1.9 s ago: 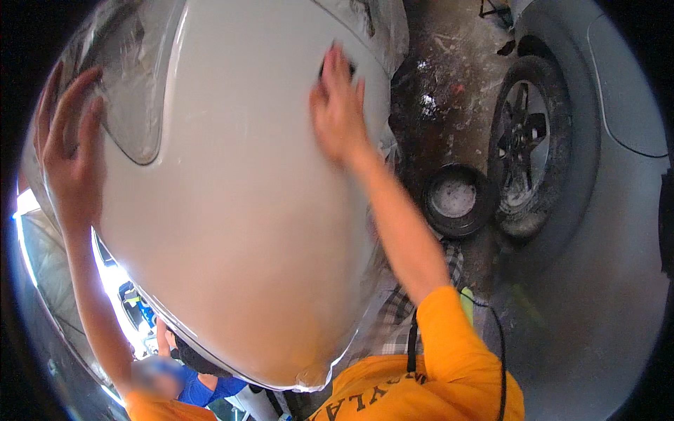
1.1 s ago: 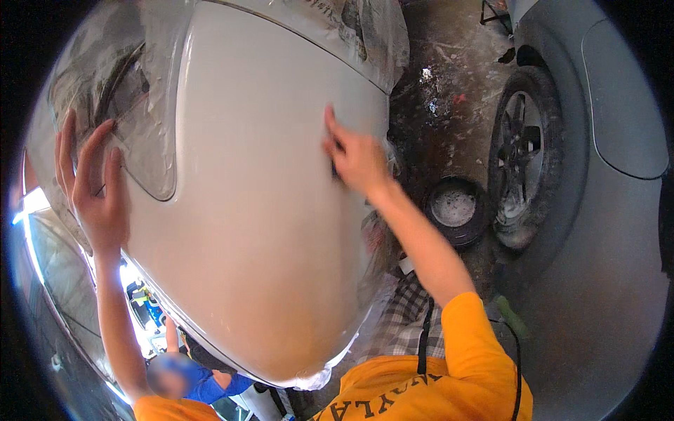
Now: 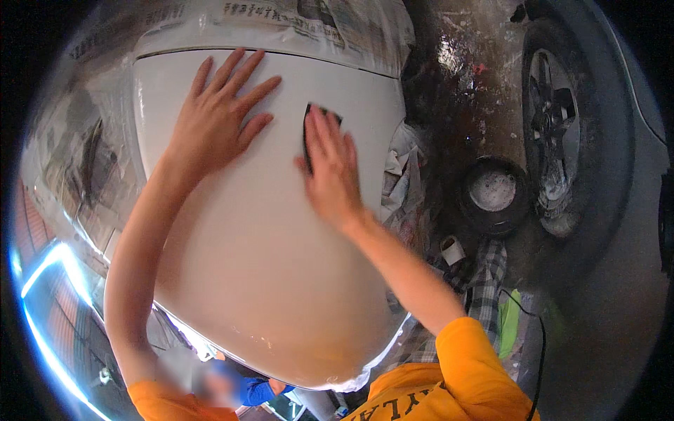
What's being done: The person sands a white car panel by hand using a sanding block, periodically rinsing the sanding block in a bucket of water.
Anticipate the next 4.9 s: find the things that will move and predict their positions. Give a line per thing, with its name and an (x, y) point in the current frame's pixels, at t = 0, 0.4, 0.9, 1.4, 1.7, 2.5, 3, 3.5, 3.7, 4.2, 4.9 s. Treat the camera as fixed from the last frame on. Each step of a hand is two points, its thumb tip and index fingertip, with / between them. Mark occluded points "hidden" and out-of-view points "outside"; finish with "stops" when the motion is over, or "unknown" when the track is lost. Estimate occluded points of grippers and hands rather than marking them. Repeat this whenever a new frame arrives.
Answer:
black sanding block: (321, 137) (307, 136) (314, 178) (310, 85) (314, 125) (308, 81) (283, 138) (287, 87) (303, 84) (318, 77) (314, 112)
left hand: (264, 113)/(274, 75) (236, 149)/(258, 93) (214, 187)/(228, 122) (225, 197)/(234, 132) (230, 193)/(232, 135) (232, 192)/(237, 131) (225, 196)/(228, 142) (234, 216)/(218, 189) (237, 224)/(219, 200) (250, 254)/(244, 228) (255, 257)/(257, 242)
right hand: (306, 162)/(319, 123) (287, 176)/(303, 125) (288, 201)/(297, 147) (286, 138)/(299, 84) (293, 135)/(302, 79) (290, 127)/(300, 74) (257, 171)/(273, 113) (261, 111)/(280, 65) (266, 104)/(281, 66) (306, 102)/(321, 62) (295, 150)/(305, 95)

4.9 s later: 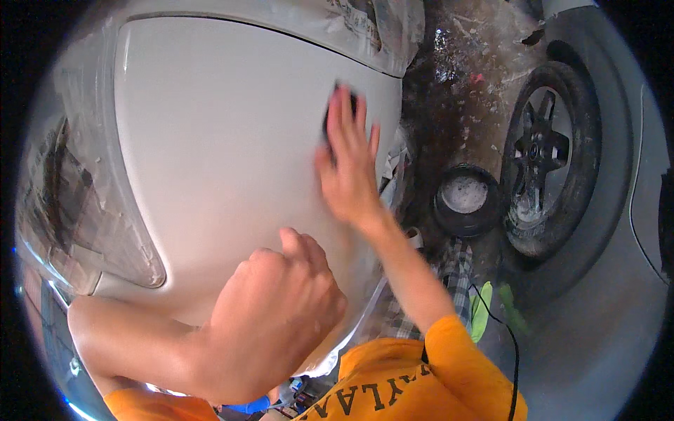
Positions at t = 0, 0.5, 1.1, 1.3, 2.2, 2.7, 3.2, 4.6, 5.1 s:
black sanding block: (339, 121) (336, 128) (327, 104) (318, 187) (457, 207) (353, 108) (347, 191) (352, 72) (321, 98)
left hand: (286, 292)/(285, 274) (282, 288)/(280, 278) (287, 295)/(288, 280) (283, 286)/(286, 270) (317, 126)/(326, 78) (245, 249)/(239, 207) (199, 303)/(189, 291) (202, 311)/(196, 302) (198, 307)/(190, 298)
right hand: (310, 158)/(333, 100) (303, 168)/(331, 113) (293, 163)/(314, 102) (291, 202)/(313, 147) (466, 200)/(461, 188) (336, 135)/(353, 94) (316, 223)/(338, 188) (303, 96)/(344, 54) (283, 142)/(308, 85)

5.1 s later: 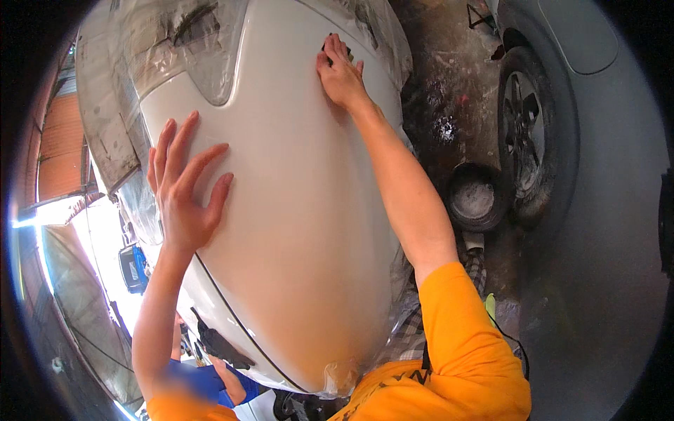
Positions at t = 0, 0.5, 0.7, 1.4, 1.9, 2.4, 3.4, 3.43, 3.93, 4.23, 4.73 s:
black sanding block: (336, 56) (349, 48) (322, 149) (332, 126) (282, 136) (254, 101) (269, 5) (269, 32) (266, 52) (265, 72) (317, 265)
left hand: (219, 177)/(219, 154) (222, 176)/(218, 152) (214, 195)/(210, 172) (211, 173)/(207, 143) (202, 156)/(202, 125) (197, 155)/(196, 122) (210, 177)/(202, 134) (210, 179)/(202, 136) (210, 171)/(199, 129) (205, 167)/(194, 126) (212, 158)/(196, 127)
right hand: (313, 80)/(328, 53) (321, 66)/(336, 46) (303, 160)/(320, 123) (315, 147)/(328, 109) (262, 172)/(270, 122) (227, 172)/(232, 116) (241, 50)/(259, 16) (240, 52)/(258, 18) (237, 73)/(254, 34) (238, 102)/(253, 57) (299, 286)/(303, 252)

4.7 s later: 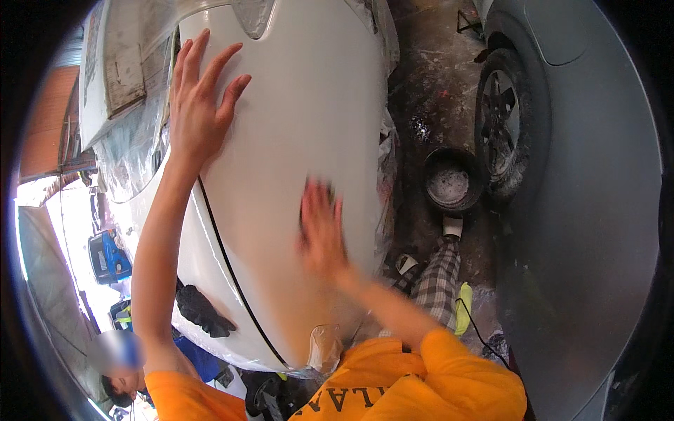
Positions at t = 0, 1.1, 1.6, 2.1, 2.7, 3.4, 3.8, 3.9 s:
black sanding block: (317, 207) (307, 109) (270, 73) (236, 115) (274, 137) (315, 50) (318, 223) (331, 78)
left hand: (244, 75)/(238, 45) (198, 40)/(197, 16) (195, 56)/(190, 31) (192, 62)/(188, 35) (185, 73)/(183, 45) (187, 79)/(182, 48) (183, 89)/(177, 58) (185, 75)/(180, 44)
right hand: (295, 231)/(307, 190) (280, 135)/(296, 90) (238, 100)/(257, 50) (215, 175)/(216, 124) (263, 172)/(259, 123) (291, 76)/(310, 36) (299, 232)/(308, 188) (309, 96)/(326, 63)

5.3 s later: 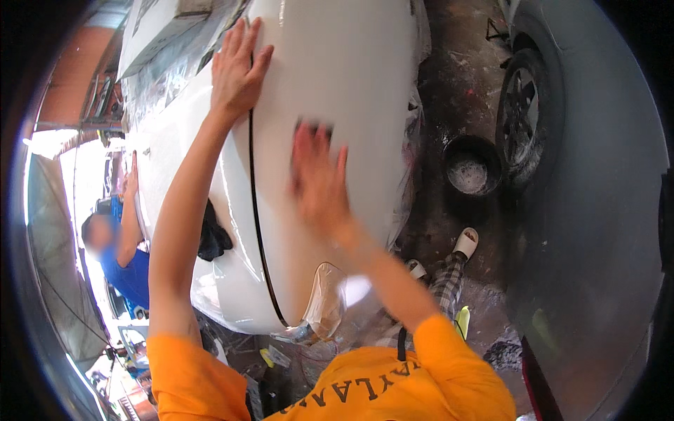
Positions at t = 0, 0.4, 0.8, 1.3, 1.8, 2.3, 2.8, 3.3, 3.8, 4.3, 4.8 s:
black sanding block: (312, 151) (361, 226) (420, 196) (369, 59) (356, 51) (311, 52) outside outside (297, 6) (295, 55) (307, 81)
left hand: (271, 49)/(259, 18) (304, 123)/(315, 91) (275, 3)/outside (283, 2)/outside outside outside outside outside outside (222, 7)/(237, 3) (226, 1)/outside
right hand: (284, 182)/(296, 135) (365, 244)/(367, 218) (421, 202)/(426, 180) (346, 65)/(369, 43) (334, 64)/(351, 35) (285, 75)/(300, 35) outside outside (271, 32)/outside (263, 76)/(285, 36) (281, 105)/(299, 57)

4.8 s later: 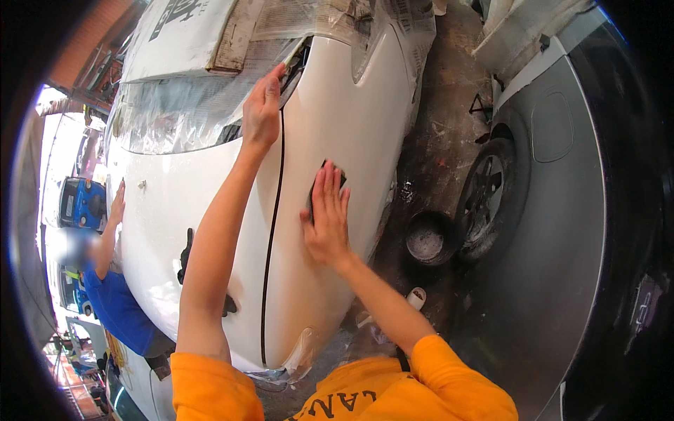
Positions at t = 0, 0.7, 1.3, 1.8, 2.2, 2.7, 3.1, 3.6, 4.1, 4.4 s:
black sanding block: (327, 187) (340, 107) (310, 213) (304, 228) (302, 288) (338, 239) (357, 293) (301, 299) (304, 266) (297, 320)
left hand: (272, 75)/(281, 65) (292, 66)/(302, 58) (263, 67)/(280, 58) (290, 67)/(287, 55) (322, 133)/(332, 105) (303, 139)/(303, 104) (316, 131)/(320, 100) (297, 167)/(304, 140) (294, 162)/(303, 136) (293, 157)/(300, 134)
right hand: (300, 202)/(326, 162) (310, 140)/(327, 99) (287, 233)/(298, 196) (281, 245)/(290, 210) (281, 293)/(295, 263) (316, 251)/(336, 224) (365, 298)/(375, 279) (280, 308)/(288, 282) (285, 281)/(288, 250) (285, 335)/(279, 311)

